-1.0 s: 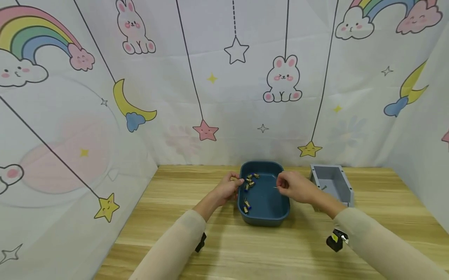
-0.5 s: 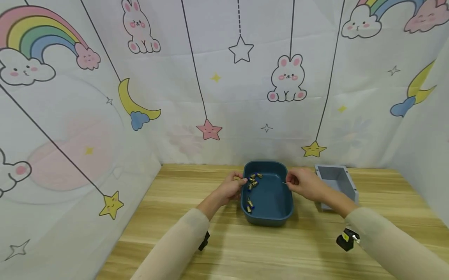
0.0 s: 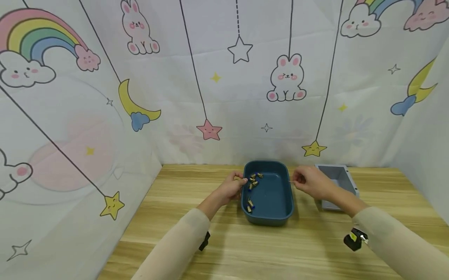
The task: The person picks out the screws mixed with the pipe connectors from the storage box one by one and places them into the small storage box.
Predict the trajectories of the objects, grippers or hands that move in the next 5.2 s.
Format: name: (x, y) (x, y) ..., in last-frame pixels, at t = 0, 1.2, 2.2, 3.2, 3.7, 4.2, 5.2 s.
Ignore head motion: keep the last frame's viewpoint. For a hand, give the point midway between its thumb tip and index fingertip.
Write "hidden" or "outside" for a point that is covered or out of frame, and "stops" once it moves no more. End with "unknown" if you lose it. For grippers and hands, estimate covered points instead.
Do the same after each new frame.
thin metal screw: (292, 182) (307, 181) (316, 179) (323, 178) (326, 180) hidden hidden
right hand: (288, 181) (304, 179) (312, 178) (319, 179) (323, 180) (323, 180) (311, 178)

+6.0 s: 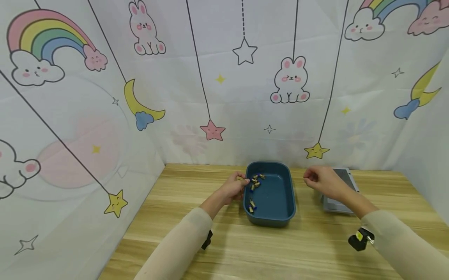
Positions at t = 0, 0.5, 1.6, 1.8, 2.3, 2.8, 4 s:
right hand: (299, 179) (287, 181) (272, 186) (269, 188) (263, 189) (257, 191) (248, 194)

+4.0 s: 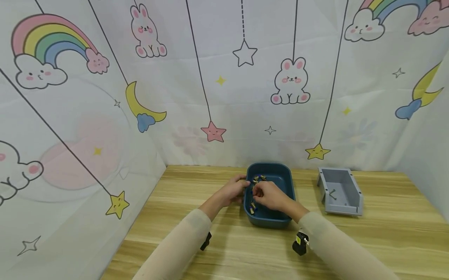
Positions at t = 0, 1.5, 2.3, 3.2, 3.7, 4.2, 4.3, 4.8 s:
right hand: (249, 195) (248, 198) (248, 198) (249, 200) (250, 201) (255, 200) (255, 200) (258, 200)

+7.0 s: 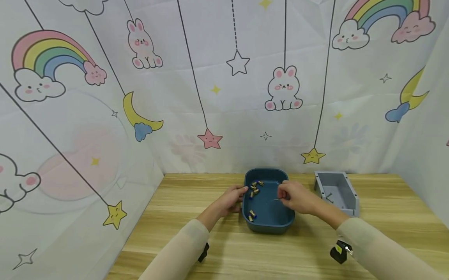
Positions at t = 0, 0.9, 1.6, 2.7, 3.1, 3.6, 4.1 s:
thin metal screw: (278, 200) (285, 197) (290, 196) (298, 193) (303, 190) (308, 188) (313, 186)
right hand: (276, 199) (283, 196) (288, 196) (295, 192) (299, 189) (304, 187) (309, 186)

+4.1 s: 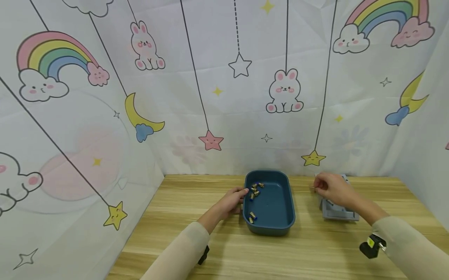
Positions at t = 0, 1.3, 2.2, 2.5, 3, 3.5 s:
thin metal screw: (314, 188) (321, 184) (327, 184) (329, 184) (330, 184) (330, 198)
right hand: (309, 188) (316, 186) (323, 186) stops

